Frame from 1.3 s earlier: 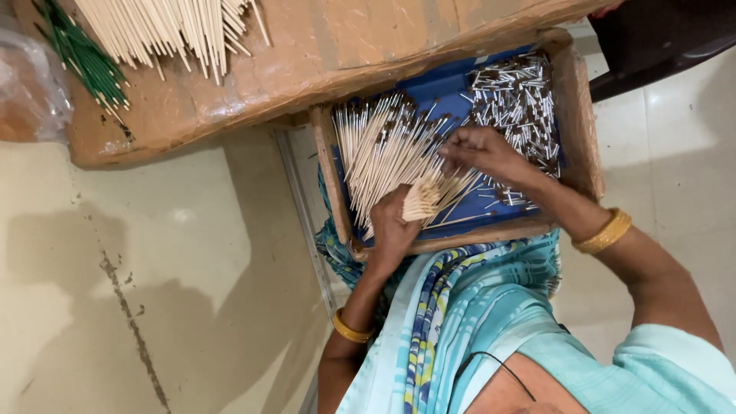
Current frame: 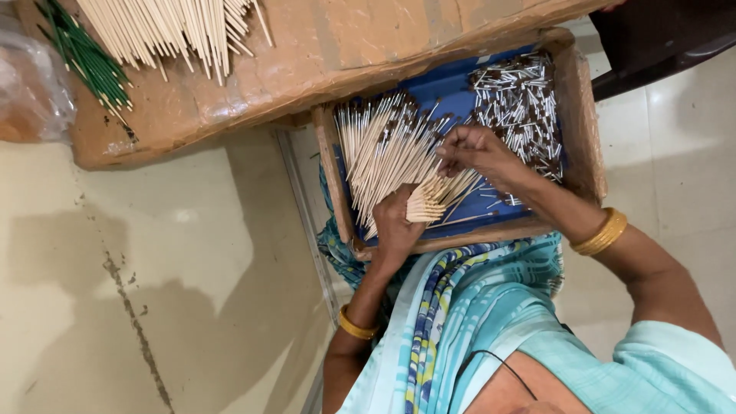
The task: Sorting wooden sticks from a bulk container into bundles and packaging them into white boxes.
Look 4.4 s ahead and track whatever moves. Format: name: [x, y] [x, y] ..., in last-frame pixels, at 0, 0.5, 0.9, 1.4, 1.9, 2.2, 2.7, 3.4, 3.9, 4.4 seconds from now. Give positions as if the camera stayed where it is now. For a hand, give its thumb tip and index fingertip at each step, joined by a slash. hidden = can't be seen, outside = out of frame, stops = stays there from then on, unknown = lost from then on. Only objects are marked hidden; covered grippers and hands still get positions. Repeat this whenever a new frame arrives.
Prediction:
bundle of wooden sticks: [423, 204] [389, 194] [402, 190] [413, 197] [386, 198] [382, 199] [404, 194] [422, 198] [405, 200] [415, 208]
single wooden stick: hidden hidden hidden hidden hidden [406, 185] [442, 175] hidden hidden hidden
left hand: [422, 206]/[420, 188] [408, 198]/[410, 195] [420, 191]/[424, 180] [429, 202]/[428, 188] [403, 207]/[402, 206] [409, 200]/[409, 192] [431, 196]/[429, 183] [417, 208]/[418, 191] [429, 209]/[421, 192] [433, 209]/[441, 203]
right hand: [445, 147]/[446, 151] [490, 98]/[483, 91] [461, 130]/[459, 130] [454, 151]/[455, 155] [483, 112]/[480, 101] [459, 116]/[460, 115] [466, 137]/[463, 140] [483, 125]/[490, 117] [502, 131]/[505, 118] [495, 167]/[487, 168]

